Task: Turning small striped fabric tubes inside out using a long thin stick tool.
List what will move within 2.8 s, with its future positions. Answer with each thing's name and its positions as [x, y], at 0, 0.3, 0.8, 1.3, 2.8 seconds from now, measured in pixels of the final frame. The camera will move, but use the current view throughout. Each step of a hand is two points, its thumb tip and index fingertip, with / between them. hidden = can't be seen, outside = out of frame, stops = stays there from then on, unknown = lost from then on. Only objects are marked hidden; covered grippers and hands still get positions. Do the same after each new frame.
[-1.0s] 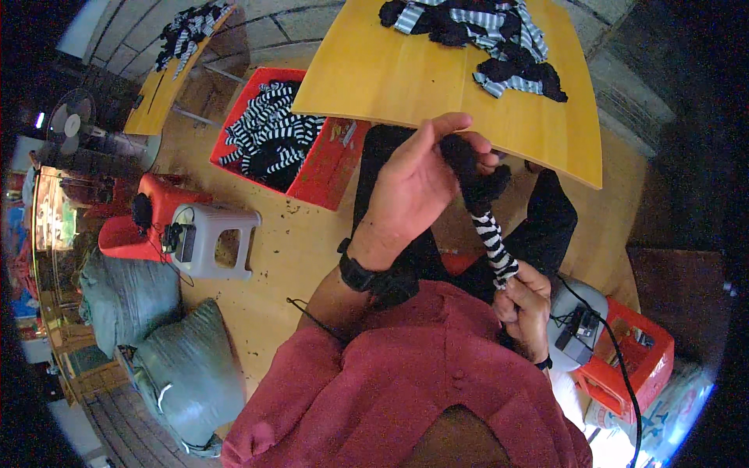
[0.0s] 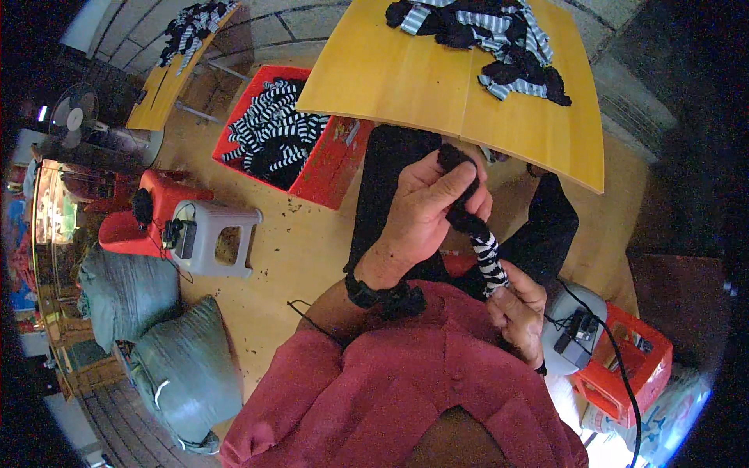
black-and-white striped fabric tube with black end: [477, 230] [477, 226] [456, 206] [442, 179] [479, 194]
long thin dark stick tool: hidden hidden hidden [506, 264] [504, 97]
left hand: [465, 165]/[478, 172] [465, 163]/[479, 177] [444, 143]/[448, 140] [415, 141]/[415, 128] [474, 190]/[482, 176]
right hand: [497, 292]/[496, 262] [506, 281]/[494, 251] [507, 282]/[498, 263] [522, 287]/[514, 277] [476, 203]/[472, 210]

